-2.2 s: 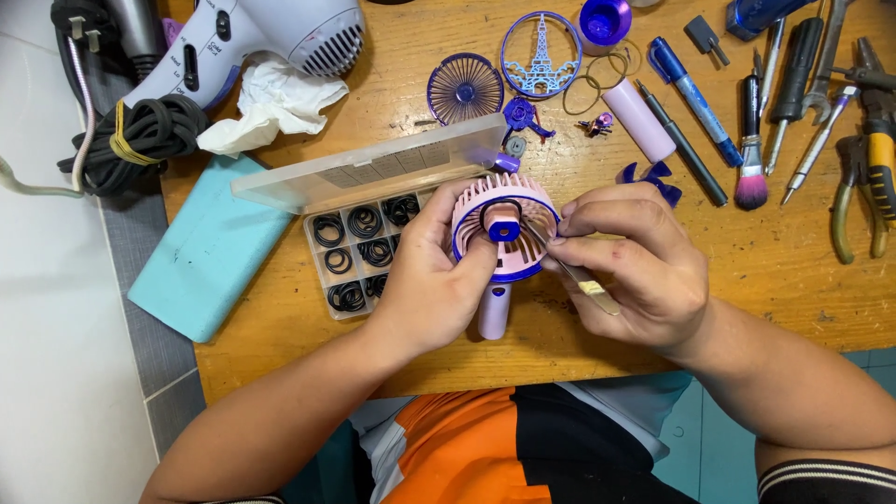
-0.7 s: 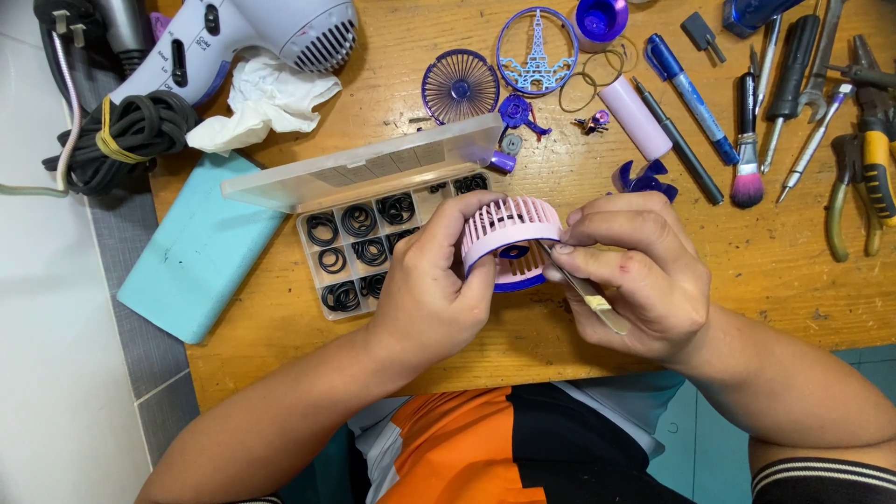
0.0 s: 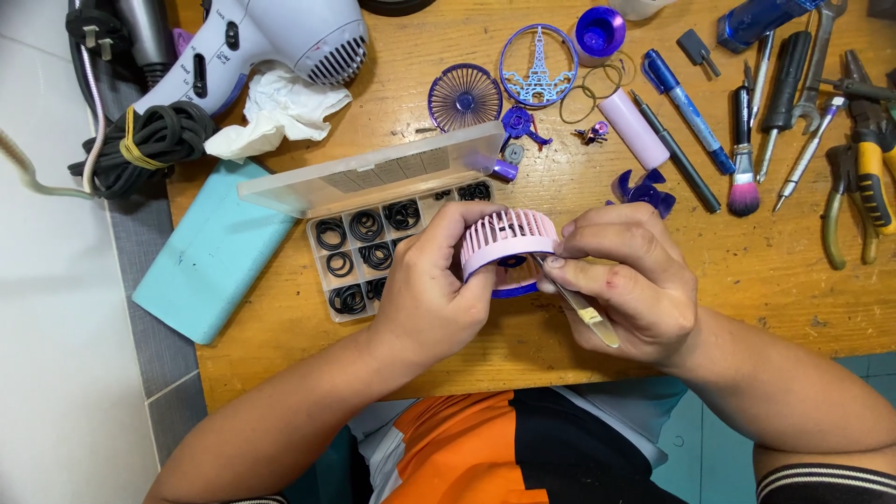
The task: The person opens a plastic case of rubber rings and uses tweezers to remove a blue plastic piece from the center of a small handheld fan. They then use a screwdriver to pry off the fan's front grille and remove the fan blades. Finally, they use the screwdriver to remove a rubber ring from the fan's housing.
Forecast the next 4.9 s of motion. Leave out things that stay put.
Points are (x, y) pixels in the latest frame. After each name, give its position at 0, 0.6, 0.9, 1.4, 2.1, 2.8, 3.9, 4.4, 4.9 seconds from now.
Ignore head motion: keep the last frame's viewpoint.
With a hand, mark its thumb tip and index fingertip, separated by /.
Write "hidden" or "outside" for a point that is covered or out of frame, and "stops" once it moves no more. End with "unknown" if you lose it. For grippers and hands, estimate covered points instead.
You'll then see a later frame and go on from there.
pink and blue handheld fan housing: (508, 249) (510, 251) (506, 254) (515, 270) (525, 240) (529, 231) (511, 248) (510, 252) (508, 239)
metal tweezers: (580, 305) (593, 311) (586, 314) (624, 271) (642, 247) (632, 194) (612, 179) (605, 177) (613, 177)
black rubber O-ring: hidden hidden hidden (521, 239) (509, 213) hidden hidden hidden hidden
left hand: (482, 266)/(500, 220) (485, 266)/(501, 218) (484, 276)/(496, 227) (501, 243)/(531, 195) (484, 240)/(498, 163) (540, 286)/(495, 161) (547, 296)/(488, 170) (550, 297)/(493, 173) (542, 282)/(489, 170)
right hand: (544, 273)/(552, 262) (549, 279)/(563, 269) (546, 280)/(556, 271) (583, 267)/(598, 247) (610, 243)/(633, 224) (601, 208)/(605, 190) (586, 207)/(578, 194) (577, 209)/(573, 193) (586, 208)/(583, 191)

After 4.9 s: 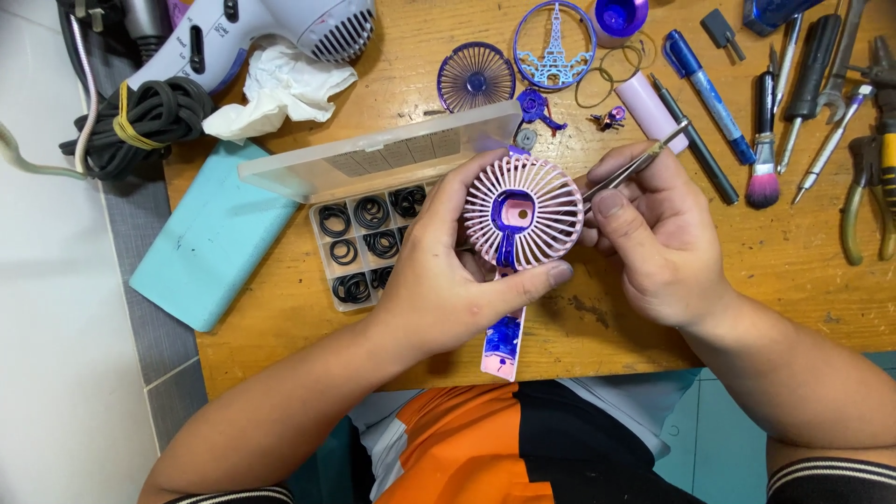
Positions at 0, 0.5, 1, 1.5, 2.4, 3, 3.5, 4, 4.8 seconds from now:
pink and blue handheld fan housing: (521, 228) (523, 220) (521, 233) (502, 226) (523, 248) (527, 225) (519, 196) (509, 190) (513, 210)
metal tweezers: (633, 165) (641, 177) (683, 168) (558, 213) (580, 259) stops
round pink and blue cap with tab: (535, 106) (535, 106) (535, 106) (535, 106) (535, 106) (602, 88) (554, 212) (557, 186) (570, 180)
left hand: (557, 274)/(503, 155) (549, 276)/(498, 155) (550, 285)/(499, 176) (535, 280)/(489, 167) (516, 239)/(516, 170) (523, 244)/(515, 156) (511, 230)/(487, 133) (518, 234)/(475, 141) (544, 256)/(481, 180)
right hand: (603, 198)/(600, 180) (600, 203)/(607, 177) (647, 187)/(647, 163) (571, 246)/(572, 219) (580, 152)/(580, 103) (615, 132)/(611, 127) (586, 252)/(592, 238) (572, 228)/(573, 201) (581, 222)/(593, 205)

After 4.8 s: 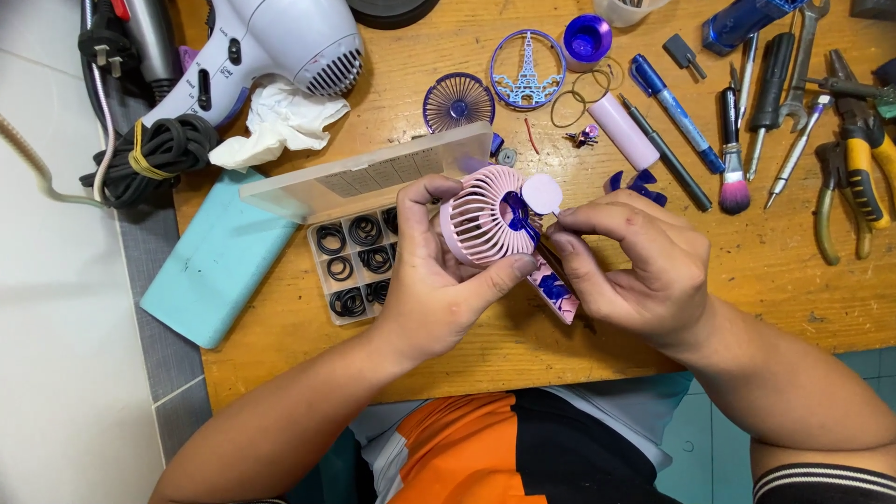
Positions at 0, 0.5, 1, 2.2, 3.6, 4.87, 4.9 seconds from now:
pink and blue handheld fan housing: (493, 224) (491, 224) (493, 224) (492, 229) (496, 241) (512, 264) (514, 264)
round pink and blue cap with tab: (542, 195) (521, 213) (517, 214) (513, 225) (512, 232) (526, 287) (527, 287)
left hand: (523, 265)/(463, 198) (526, 269)/(462, 201) (519, 265)/(463, 194) (500, 242)/(480, 177) (482, 234)/(490, 182) (514, 305)/(515, 217) (516, 308)/(517, 221)
right hand: (554, 232)/(565, 216) (542, 235)/(545, 226) (538, 247)/(534, 227) (519, 277)/(528, 228) (516, 281)/(521, 238) (544, 295)/(523, 203) (545, 296)/(521, 207)

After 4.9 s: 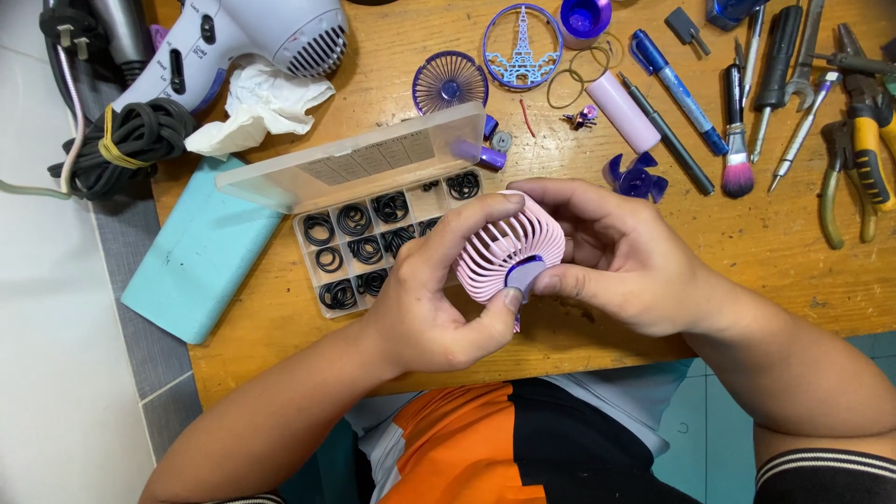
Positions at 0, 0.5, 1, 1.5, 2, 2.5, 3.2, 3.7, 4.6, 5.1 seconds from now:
pink and blue handheld fan housing: (510, 252) (517, 264) (509, 248) (513, 244) (519, 249) (515, 250) (509, 253) (521, 250) (543, 249) (537, 223)
round pink and blue cap with tab: (524, 276) (531, 292) (528, 270) (525, 243) (532, 260) (524, 255) (517, 254) (530, 242) hidden hidden
left hand: (512, 298)/(512, 207) (515, 307)/(523, 231) (520, 295)/(494, 210) (518, 271)/(504, 178) (522, 279)/(522, 195) (515, 275)/(511, 187) (508, 270)/(506, 190) (489, 268)/(484, 157) (525, 276)/(549, 267) (514, 277)/(537, 250)
right hand: (542, 285)/(517, 193) (548, 304)/(517, 213) (549, 268)/(550, 254) (546, 234)/(553, 183) (545, 256)/(513, 193) (539, 280)/(521, 185) (530, 278)/(509, 190) (549, 250)/(530, 177) (602, 285)/(564, 190) (556, 285)/(556, 164)

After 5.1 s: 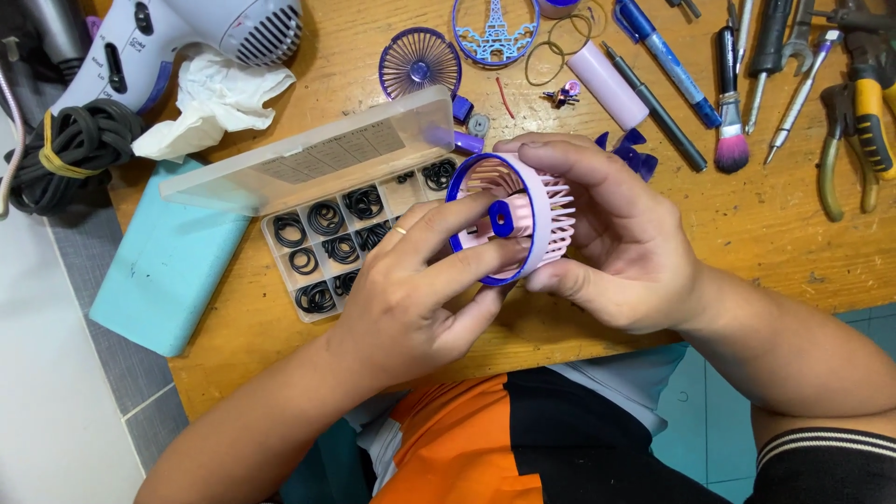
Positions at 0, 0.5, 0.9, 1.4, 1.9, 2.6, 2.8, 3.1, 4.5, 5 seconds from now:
pink and blue handheld fan housing: (515, 218) (526, 241) (526, 243) (511, 218) (495, 227) (480, 240) (480, 237) (477, 236) stops
black rubber O-ring: (535, 224) (537, 225) (538, 225) (513, 185) hidden hidden hidden hidden hidden hidden
left hand: (496, 276)/(517, 247) (512, 298)/(511, 273) (509, 295)/(511, 264) (473, 263)/(509, 252) (499, 264)/(478, 199) (478, 267)/(457, 222) (479, 263)/(458, 215) (475, 258)/(472, 218) (475, 250)/(452, 216) (474, 245)/(453, 227)
right hand: (538, 285)/(532, 154) (551, 333)/(545, 175) (591, 287)/(554, 168) (581, 244)/(551, 133) (548, 263)/(520, 175) (522, 295)/(499, 196) (522, 289)/(500, 192) (520, 276)/(499, 185) (515, 274)/(497, 177) (512, 265)/(494, 175)

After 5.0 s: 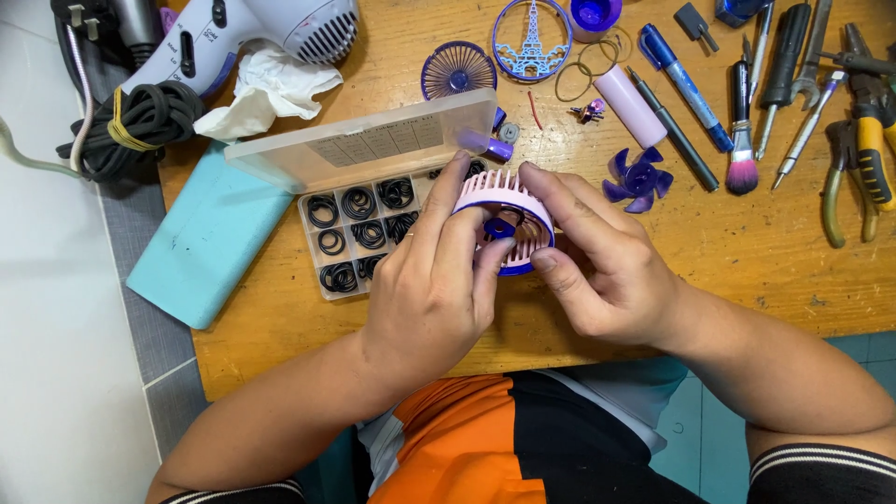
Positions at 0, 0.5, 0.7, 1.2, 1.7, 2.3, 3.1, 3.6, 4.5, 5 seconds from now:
pink and blue handheld fan housing: (507, 221) (508, 218) (509, 218) (517, 209) (700, 129) (621, 177) (552, 267) (537, 265) (536, 283) (535, 272)
black rubber O-ring: hidden (513, 214) (511, 213) (505, 212) (517, 199) (546, 166) stops
clear plastic case of rubber rings: (367, 196) (367, 196) (367, 196) (367, 196) (367, 196) (367, 196) (379, 210) (385, 207) (373, 200) hidden
slim dark precision screwdriver: (675, 129) (675, 129) (675, 129) (675, 129) hidden hidden (660, 103) (592, 89) (434, 56) hidden
left hand: (503, 235)/(484, 217) (507, 232)/(491, 196) (510, 232)/(499, 202) (495, 219)/(491, 214) (507, 208)/(506, 203) (540, 167)/(549, 109) (554, 282)/(542, 202) (537, 272)/(549, 196) (540, 292)/(552, 230) (534, 281)/(545, 214)
right hand: (537, 256)/(527, 171) (541, 245)/(530, 165) (543, 249)/(533, 164) (553, 228)/(550, 145) (805, 69)/(723, 36) (685, 118)/(673, 93) (691, 127)/(685, 85) (706, 119)/(656, 104) (468, 108)/(419, 106) unknown

